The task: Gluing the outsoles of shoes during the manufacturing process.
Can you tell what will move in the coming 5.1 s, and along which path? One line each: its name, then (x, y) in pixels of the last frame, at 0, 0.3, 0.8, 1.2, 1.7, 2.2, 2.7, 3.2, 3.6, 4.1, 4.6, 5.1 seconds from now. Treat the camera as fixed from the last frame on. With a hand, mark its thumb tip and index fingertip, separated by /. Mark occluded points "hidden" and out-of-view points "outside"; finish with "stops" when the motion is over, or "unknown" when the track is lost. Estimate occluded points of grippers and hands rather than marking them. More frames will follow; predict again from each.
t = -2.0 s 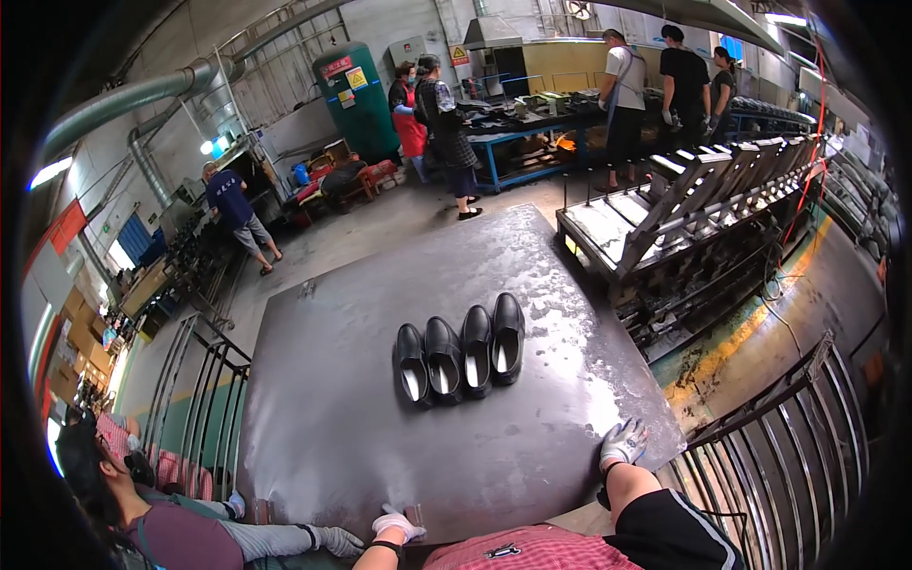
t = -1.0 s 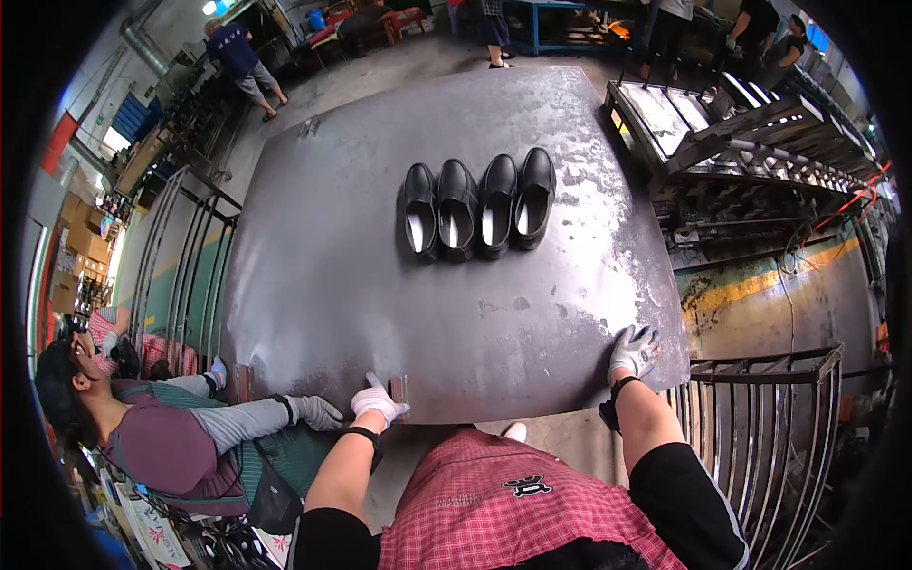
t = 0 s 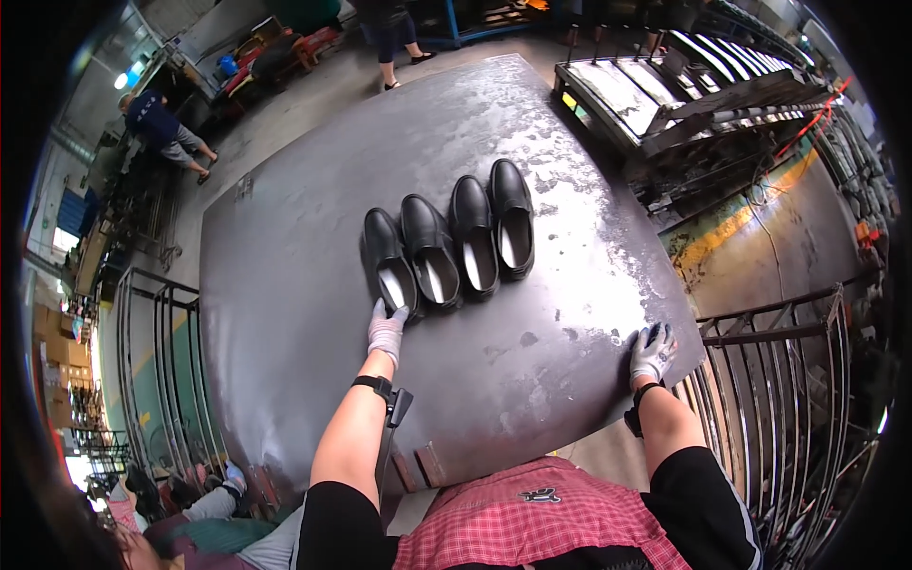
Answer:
black shoe with rubber outsole: hidden hidden hidden hidden hidden (256, 296) (303, 366) (394, 499) (391, 509) (392, 534) outside outside
metal shoe last: hidden hidden hidden hidden hidden (289, 287) (326, 345) (417, 470) (443, 509) (417, 506) (388, 501) (408, 516)
left hand: (404, 307)/(381, 297) (413, 302)/(396, 286) (416, 387)/(408, 377) (416, 467)/(415, 462) (347, 427)/(352, 419) (248, 317)/(259, 310) (301, 382)/(317, 358) (410, 532)/(414, 490) (342, 426)/(371, 418) (352, 458)/(373, 457) (385, 530)/(394, 517) (340, 562)/(343, 549)
right hand: (645, 332)/(662, 326) (643, 335)/(659, 327) (644, 331)/(659, 322) (642, 327)/(662, 310) (485, 389)/(489, 355) (488, 405)/(491, 369) (490, 397)/(495, 364) (496, 456)/(502, 429) (405, 422)/(393, 401) (359, 447)/(355, 440) (407, 538)/(388, 519) (414, 463)/(376, 476)

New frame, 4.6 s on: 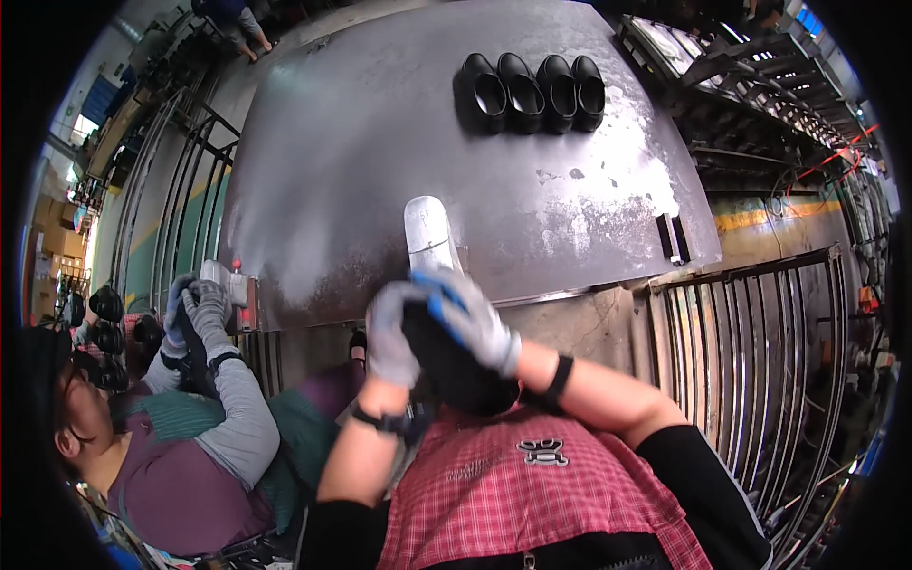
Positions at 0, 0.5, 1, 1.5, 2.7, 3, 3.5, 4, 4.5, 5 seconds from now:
black loafer upper: (557, 93) (557, 93) (557, 93) (555, 84) (581, 152) (631, 122) (666, 160) (665, 188) (680, 175) (635, 44)
black loafer upper: (589, 93) (589, 93) (589, 93) (588, 91) (626, 194) stops
black shoe with rubber outsole: (456, 353) (369, 352) (345, 164) (391, 172) hidden hidden hidden hidden hidden hidden
metal shoe last: (432, 242) (444, 280) (453, 197) (656, 133) (692, 191) (699, 151) (692, 198) (679, 192) (667, 187) (652, 126)
metal shoe last: (221, 285) (221, 285) (221, 285) (221, 285) (221, 285) (221, 285) (221, 285) (221, 285) (342, 105) (433, 131)
left hand: (408, 296)/(422, 285) (332, 332)/(340, 322) (359, 183)/(359, 167) (576, 135)/(575, 100) (580, 170)/(554, 172) (632, 125)/(602, 117) (677, 145)/(685, 148) (724, 244)/(721, 229) (343, 114)/(322, 115) (406, 108)/(411, 116)
right hand: (433, 311)/(420, 275) (455, 241)/(414, 237) (496, 202)/(480, 182) (677, 193)/(678, 153) (696, 251)/(697, 242) (690, 157)/(691, 148) (695, 191)/(694, 194) (700, 259)/(691, 259) (681, 230)/(698, 194) (597, 90)/(609, 54)

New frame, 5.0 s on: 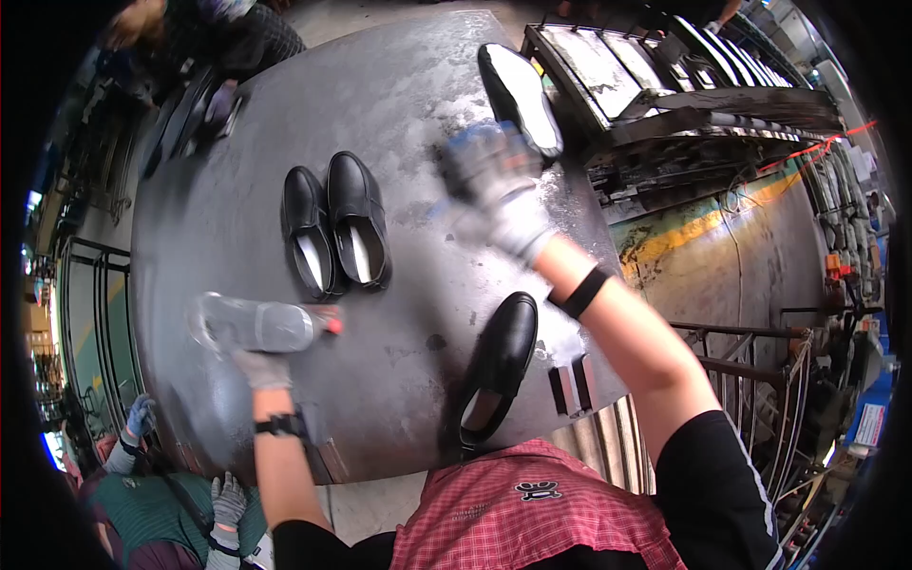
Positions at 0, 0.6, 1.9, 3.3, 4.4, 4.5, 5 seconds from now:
black loafer upper: (308, 231) (308, 231) (308, 231) (308, 231) (308, 231) (310, 227) (357, 343)
black loafer upper: (358, 219) (358, 219) (358, 219) (358, 219) (358, 219) (361, 219) (414, 344)
black loafer upper: (519, 100) (505, 82) stops
black loafer upper: (497, 368) (500, 385) (538, 306) (594, 249) (593, 358) (593, 352) (456, 125)
metal shoe last: (533, 261) (504, 149) stops
metal shoe last: (259, 323) (463, 273) (560, 342) (572, 358) hidden hidden (470, 180)
left hand: (216, 330)/(235, 308) (439, 419)/(431, 404) (483, 344)/(460, 319) (632, 225)/(621, 241) (448, 283)/(398, 262) (374, 266)/(337, 240) (414, 427)/(395, 419)
right hand: (441, 231)/(456, 160) (529, 316)/(497, 270) (564, 415)/(563, 402) (609, 296)/(604, 297) (582, 447)/(620, 408) (577, 438)/(599, 403) (475, 197)/(492, 141)

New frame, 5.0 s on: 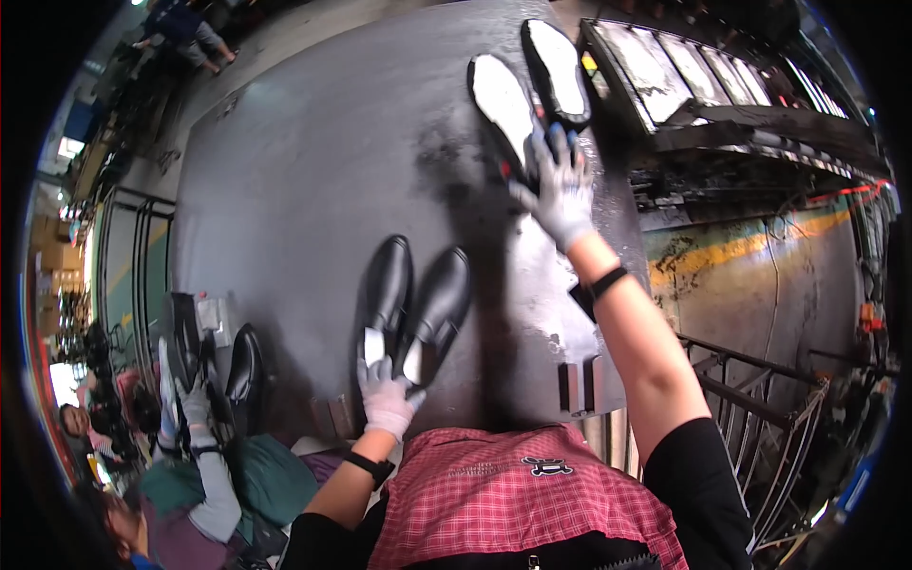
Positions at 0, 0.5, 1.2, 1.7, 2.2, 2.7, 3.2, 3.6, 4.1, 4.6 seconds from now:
black loafer upper: (383, 306) (406, 356) stops
black loafer upper: (436, 316) (454, 381) (454, 381) (454, 381) (437, 367) (512, 311) (567, 247) (597, 324) (584, 326) (609, 341)
black loafer upper: (503, 114) (493, 66) stops
metal shoe last: (513, 168) (503, 129) stops
metal shoe last: hidden (215, 285) (409, 225) (605, 307) (580, 337) (594, 354) (596, 369) (590, 367) (584, 366) (578, 364)
left hand: (423, 395)/(408, 384) (260, 324)/(257, 322) (394, 219)/(418, 210) (578, 354)/(576, 338) (396, 410)/(393, 417) (460, 361)/(461, 342) (595, 269)/(588, 216) (638, 402)/(628, 390) (631, 414)/(623, 396) (309, 301)/(292, 304)
right hand: (514, 186)/(536, 134) (510, 313)/(530, 278) (521, 327)/(539, 274) (590, 383)/(620, 333) (564, 417)/(593, 391) (582, 431)/(587, 422) (589, 292)/(589, 285) (604, 431)/(634, 410) (616, 400)/(608, 380) (583, 415)/(640, 380)

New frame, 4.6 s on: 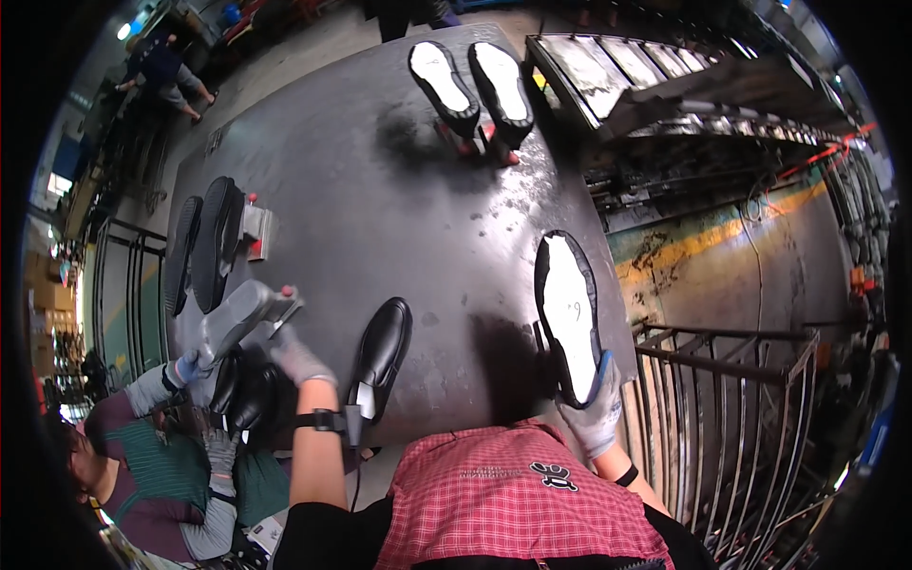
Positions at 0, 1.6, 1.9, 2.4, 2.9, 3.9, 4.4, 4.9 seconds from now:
black loafer upper: (379, 356) (378, 351) (457, 310) (500, 254) (575, 298) (578, 338) (453, 196) (356, 86)
black loafer upper: (570, 316) (320, 127) (320, 127) (320, 127) (320, 127) (320, 127) (320, 127) (315, 99)
metal shoe last: (546, 346) (343, 174) (343, 174) (343, 174) (343, 174) (343, 174) (343, 174) hidden
metal shoe last: (242, 316) (561, 326) (551, 324) (551, 304) (559, 354) (497, 288) (464, 255) (428, 193)
left hand: (288, 317)/(273, 324) (361, 409)/(366, 405) (403, 351)/(409, 343) (470, 293)/(428, 266) (595, 258)/(584, 277) (572, 280)/(564, 273) (409, 177)/(398, 171) (340, 127)/(314, 126)
right hand: (561, 397)/(612, 352) (551, 412)/(586, 378) (557, 403)/(570, 385) (549, 350)/(561, 333) (579, 351)/(584, 341) (554, 417)/(579, 382) (490, 283)/(486, 235) (349, 153)/(362, 110)

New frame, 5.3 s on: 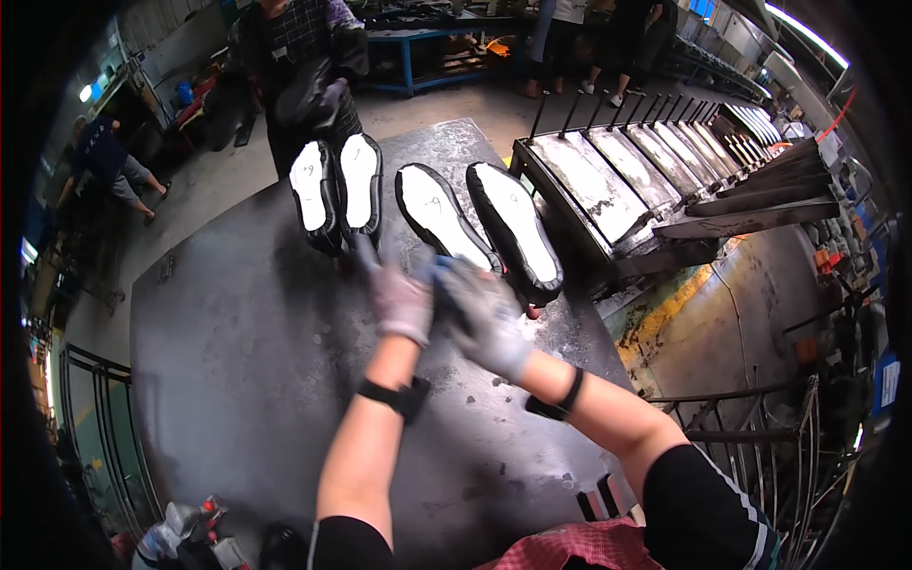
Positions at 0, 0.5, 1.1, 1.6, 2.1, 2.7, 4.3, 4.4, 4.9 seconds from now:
black loafer upper: (514, 228) (495, 180) (477, 150) stops
black loafer upper: (443, 221) (439, 178) (431, 148) stops
metal shoe last: (529, 305) (528, 225) (468, 216) (468, 216) hidden hidden hidden hidden hidden
metal shoe last: (423, 310) (381, 249) (381, 249) (381, 249) hidden hidden hidden hidden hidden
metal shoe last: hidden (272, 466) (265, 461) (407, 476) (607, 460) hidden (615, 486) stops
pair of black loafer uppers: hidden hidden hidden hidden hidden hidden outside outside (438, 538)
pair of black loafer uppers: hidden hidden hidden hidden hidden hidden outside outside (534, 514)
left hand: (431, 250)/(388, 220) (483, 226)/(446, 196) (266, 488)/(259, 471) (374, 462)/(388, 425) (579, 416)/(585, 413) (666, 537)/(663, 539) outside outside (448, 563)/(439, 556)
right hand: (451, 319)/(443, 268) (500, 258)/(486, 211) (513, 405)/(499, 368) (482, 480)/(442, 458) (591, 488)/(602, 447) (697, 557)/(707, 543) outside outside (533, 554)/(540, 530)

